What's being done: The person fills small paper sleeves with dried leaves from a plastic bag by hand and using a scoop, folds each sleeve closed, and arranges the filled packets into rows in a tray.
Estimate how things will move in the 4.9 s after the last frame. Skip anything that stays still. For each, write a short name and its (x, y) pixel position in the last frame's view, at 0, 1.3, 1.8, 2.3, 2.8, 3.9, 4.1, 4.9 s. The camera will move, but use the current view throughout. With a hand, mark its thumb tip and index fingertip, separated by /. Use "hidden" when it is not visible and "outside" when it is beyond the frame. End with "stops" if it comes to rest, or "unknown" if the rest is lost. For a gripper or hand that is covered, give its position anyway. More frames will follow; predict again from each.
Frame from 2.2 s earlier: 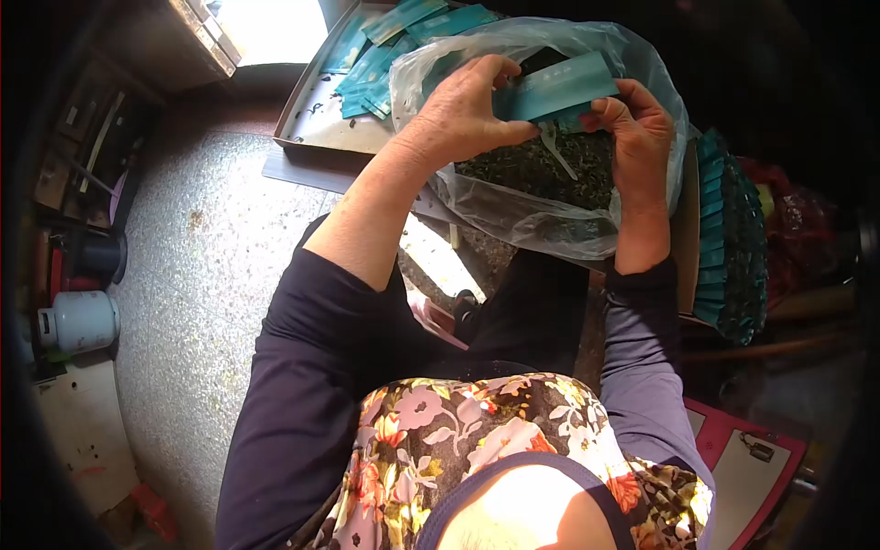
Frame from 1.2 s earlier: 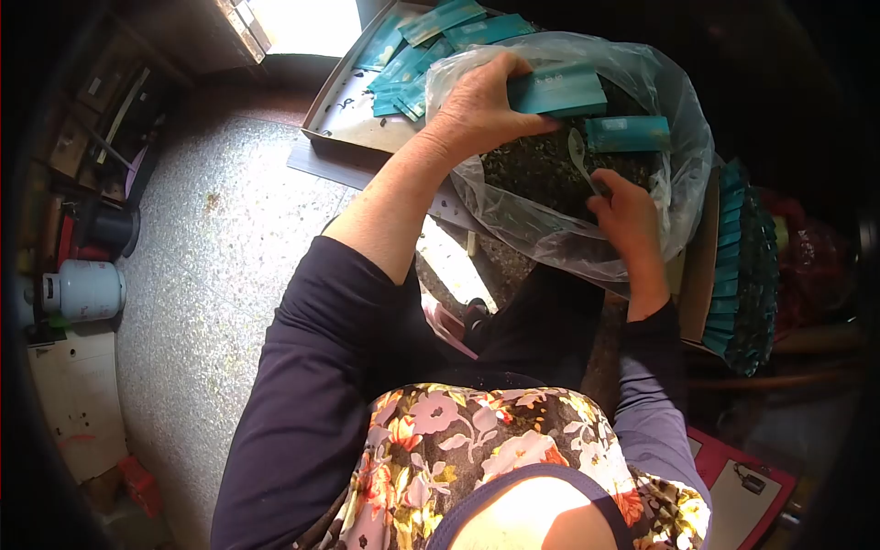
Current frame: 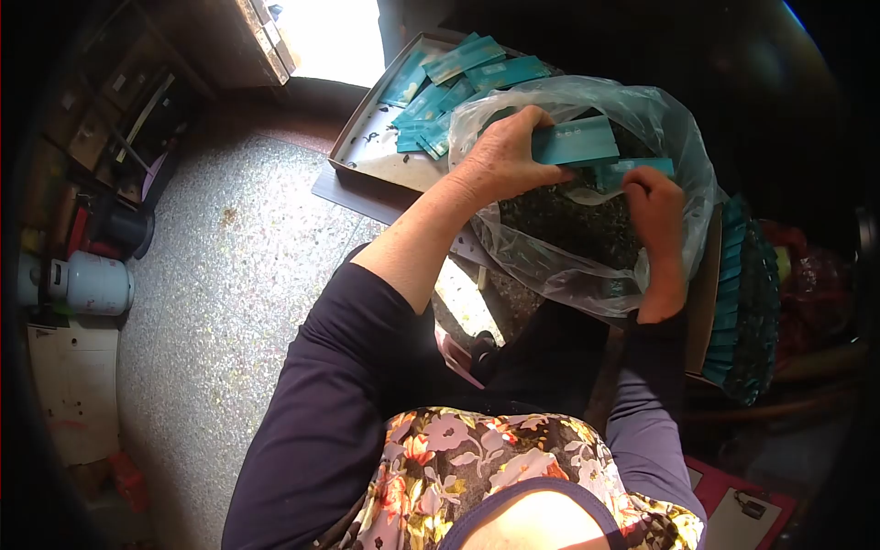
clear plastic spoon: (600, 197) (602, 194) (625, 173) (603, 159) (612, 220) (610, 168) (603, 150) (582, 180)
teal paper sleeve: (572, 142) (556, 141) (555, 147) (568, 153) (564, 152) (572, 157) (568, 147) (555, 134)
left hand: (566, 178)/(544, 122) (546, 170)/(531, 116) (544, 174)/(528, 122) (555, 181)/(547, 131) (549, 178)/(541, 128) (555, 182)/(553, 131) (555, 178)/(549, 126) (545, 168)/(531, 117)
right hand: (631, 180)/(627, 176) (622, 194)/(615, 185) (649, 179)/(643, 170) (635, 156)/(623, 152) (637, 216)/(628, 208) (633, 165)/(623, 161) (632, 149)/(618, 146) (603, 184)/(594, 174)

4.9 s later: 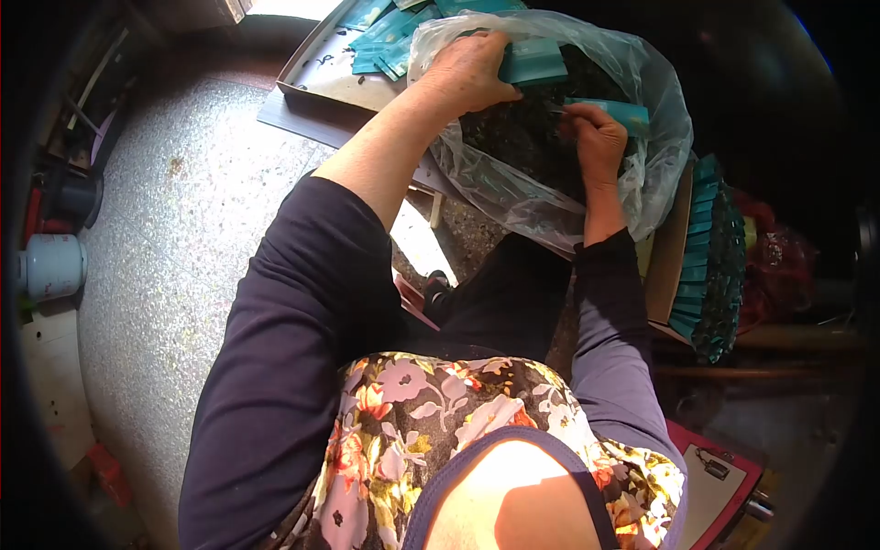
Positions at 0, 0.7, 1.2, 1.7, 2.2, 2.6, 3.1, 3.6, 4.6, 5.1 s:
clear plastic spoon: (553, 111) (592, 90) (591, 81) (607, 64) (542, 129) (583, 117) (603, 78) (602, 67) (574, 114) (597, 109)
teal paper sleeve: (528, 60) (529, 72) (535, 73) (540, 67) (535, 58) (530, 56) (536, 70) (534, 65) (526, 39) (531, 52)
left hand: (514, 94)/(503, 43) (509, 102)/(507, 47) (518, 105)/(517, 51) (528, 102)/(517, 53) (522, 94)/(507, 39) (520, 93)/(505, 38) (526, 103)/(517, 53) (525, 100)/(517, 49) (537, 75)/(514, 23) (534, 86)/(516, 31)
right hand: (575, 118)/(565, 107) (621, 102)/(610, 94) (622, 87)/(606, 81) (648, 66)/(631, 59) (559, 130)/(548, 125) (608, 126)/(600, 118) (639, 83)/(622, 75) (636, 66)/(619, 56) (601, 110)/(591, 105) (625, 116)/(616, 106)

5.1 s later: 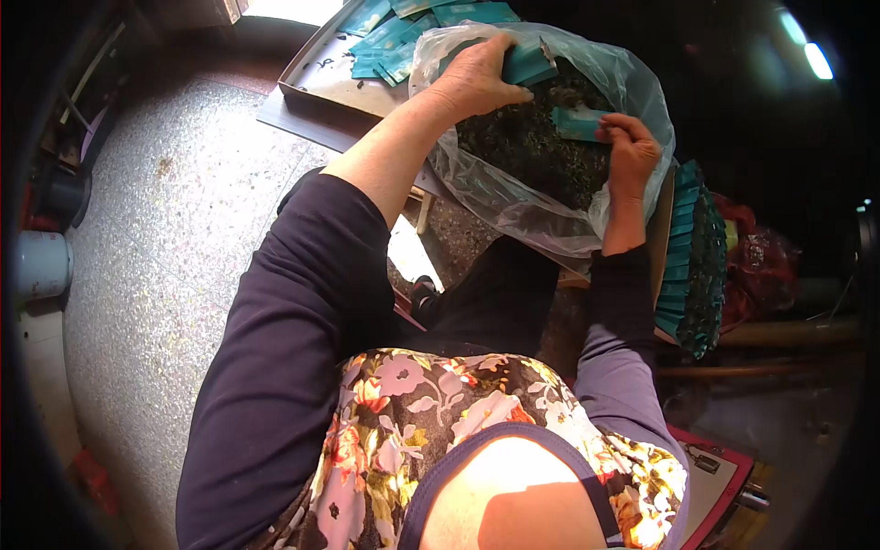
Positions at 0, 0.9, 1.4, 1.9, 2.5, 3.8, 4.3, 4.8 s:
clear plastic spoon: (584, 118) (582, 62) (543, 147) (547, 154) stops
teal paper sleeve: (525, 63) (527, 66) (531, 70) (541, 86) (618, 88) hidden hidden hidden
teal paper sleeve: hidden hidden hidden hidden hidden hidden outside (571, 69)
left hand: (527, 96)/(512, 43) (526, 102)/(511, 50) (529, 100)/(516, 50) (537, 111)/(533, 62) (540, 100)/(541, 43) (420, 61)/(409, 40) (426, 25)/outside (538, 90)/(548, 39)
right hand: (611, 125)/(603, 115) (623, 73)/(607, 65) (559, 164)/(556, 150) (558, 102)/(565, 89) (654, 98)/(653, 93) (600, 76)/(603, 49) (561, 101)/(552, 83) (608, 93)/(617, 77)

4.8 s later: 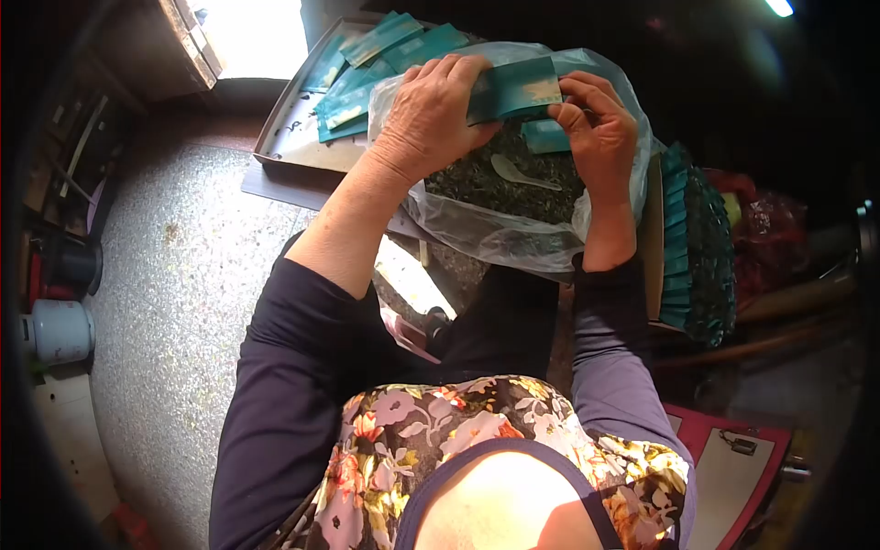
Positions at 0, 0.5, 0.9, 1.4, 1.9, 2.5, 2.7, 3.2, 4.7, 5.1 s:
clear plastic spoon: (520, 176) (520, 176) (520, 176) (520, 176) (520, 176) (520, 176) (520, 176) (519, 175) (534, 150) (565, 120)
teal paper sleeve: (513, 88) (489, 106) (499, 108) (504, 110) (497, 106) (493, 118) (493, 116) (481, 92) (467, 91) (471, 107)
left hand: (487, 117)/(482, 64) (480, 127)/(481, 77) (486, 134)/(487, 86) (492, 139)/(495, 84) (493, 138)/(483, 81) (480, 138)/(484, 85) (484, 139)/(484, 87) (480, 125)/(467, 72) (460, 127)/(444, 68) (456, 143)/(448, 84)
right hand: (555, 103)/(561, 84) (510, 137)/(513, 119) (507, 127)/(501, 123) (518, 134)/(511, 118) (525, 128)/(519, 103) (505, 121)/(494, 122) (509, 128)/(492, 116) (547, 186)/(542, 173) (554, 149)/(544, 141) (589, 128)/(582, 119)

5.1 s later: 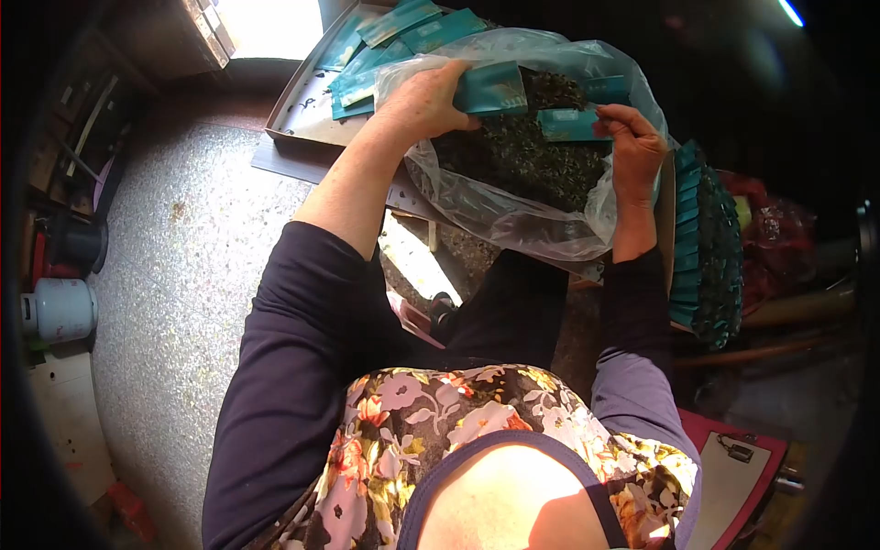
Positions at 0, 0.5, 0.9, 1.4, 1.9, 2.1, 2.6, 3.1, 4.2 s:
clear plastic spoon: (583, 107) (531, 97) (565, 96) (507, 137) (559, 133) (574, 117) (525, 97) (550, 115) (564, 100)
right hand: (606, 117)/(600, 107) (556, 100)/(543, 94) (599, 106)/(587, 99) (525, 137)/(514, 133) (586, 139)/(576, 130) (600, 126)/(592, 119) (549, 96)/(534, 91) (575, 119)/(565, 114) (592, 113)/(585, 105)

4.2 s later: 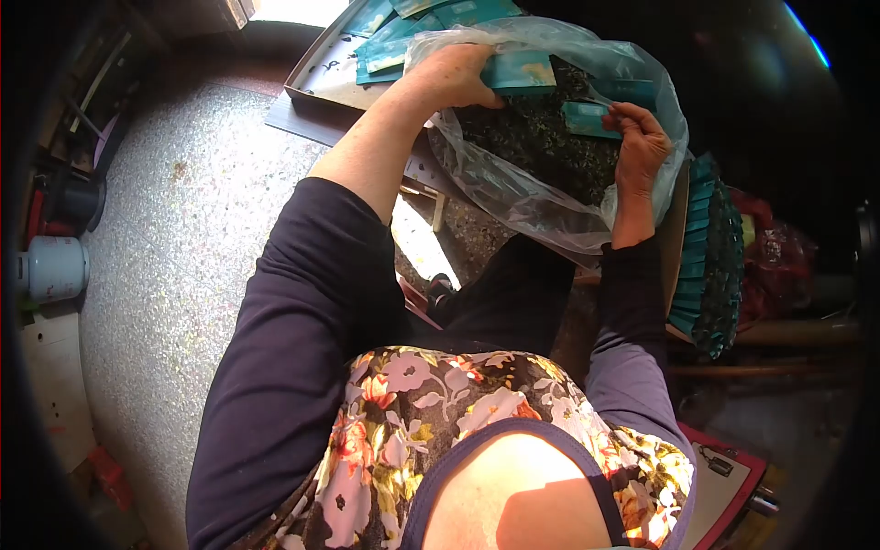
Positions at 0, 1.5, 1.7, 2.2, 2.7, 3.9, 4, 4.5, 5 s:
clear plastic spoon: (594, 95) (571, 124) (598, 113) (578, 68) (606, 44) (553, 149) stops
teal paper sleeve: (518, 71) hidden (519, 73) (532, 67) (544, 52) (559, 63) (559, 63) (569, 69) (618, 91)
right hand: (621, 112)/(615, 102) (596, 133)/(588, 125) (619, 126)/(612, 116) (604, 72)/(589, 64) (647, 54)/(635, 45) (590, 72)/(591, 60) (592, 72)/(592, 62) (605, 75)/(601, 73) (654, 97)/(651, 99)

